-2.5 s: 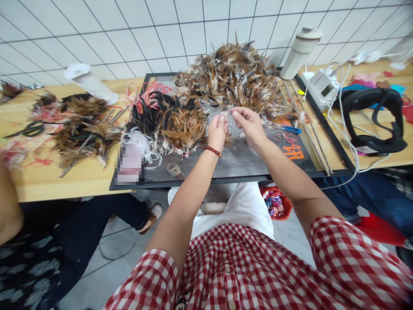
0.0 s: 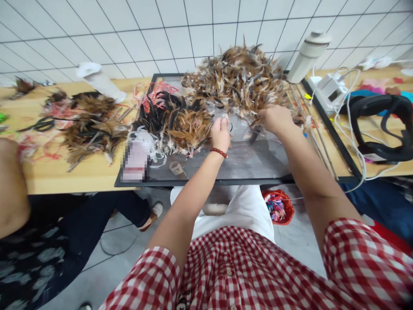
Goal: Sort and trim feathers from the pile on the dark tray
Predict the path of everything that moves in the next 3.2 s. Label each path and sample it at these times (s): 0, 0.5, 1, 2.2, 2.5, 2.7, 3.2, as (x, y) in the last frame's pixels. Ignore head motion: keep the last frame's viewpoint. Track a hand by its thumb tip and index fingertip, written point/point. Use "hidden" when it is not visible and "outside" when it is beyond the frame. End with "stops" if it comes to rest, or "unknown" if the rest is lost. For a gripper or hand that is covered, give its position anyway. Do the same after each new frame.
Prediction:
small bunch of brown feathers: (225, 127) hidden hidden (235, 134) (238, 141) stops
single gray-brown feather: (257, 123) (240, 122) (238, 120) hidden hidden hidden hidden
right hand: (263, 119)/(258, 119) (249, 123)/(238, 119) (240, 124)/(239, 126) (240, 118)/(236, 114) (243, 122)/(240, 123) (242, 120)/(245, 124) (247, 102)/(242, 110)

